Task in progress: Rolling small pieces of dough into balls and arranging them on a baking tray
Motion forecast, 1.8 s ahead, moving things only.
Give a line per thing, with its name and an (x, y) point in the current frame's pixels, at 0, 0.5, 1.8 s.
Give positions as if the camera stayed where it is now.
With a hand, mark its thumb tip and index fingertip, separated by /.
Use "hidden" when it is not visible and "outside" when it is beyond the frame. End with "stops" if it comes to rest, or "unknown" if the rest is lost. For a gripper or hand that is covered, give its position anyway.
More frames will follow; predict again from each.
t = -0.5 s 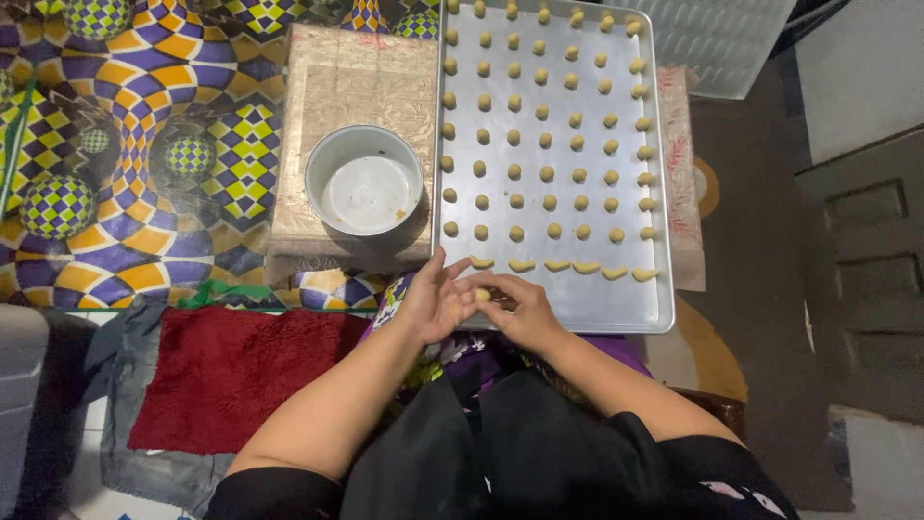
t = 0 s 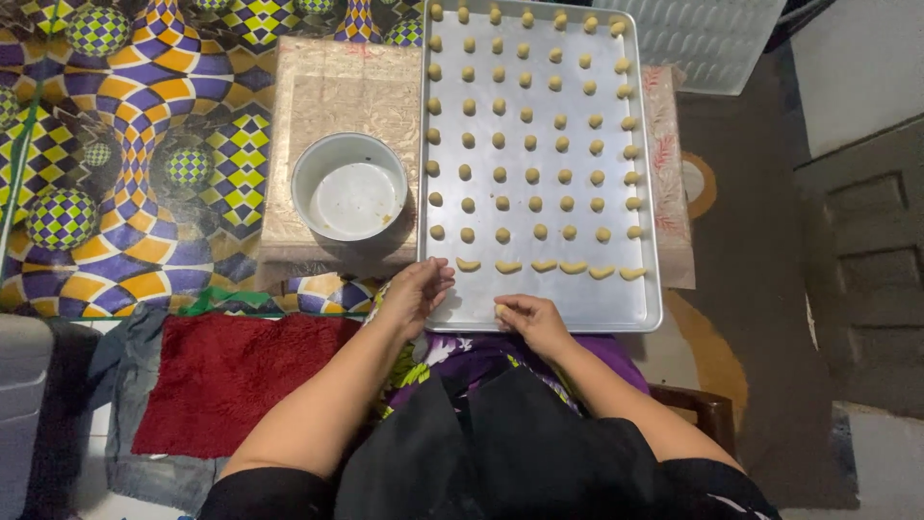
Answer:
small yellow dough piece: (501, 309) (487, 298) (452, 296)
left hand: (433, 259)/(443, 261) (472, 257)/(505, 270) (456, 294)/(462, 283)
right hand: (500, 312)/(497, 302) (488, 304)/(488, 283) (515, 295)/(519, 277)

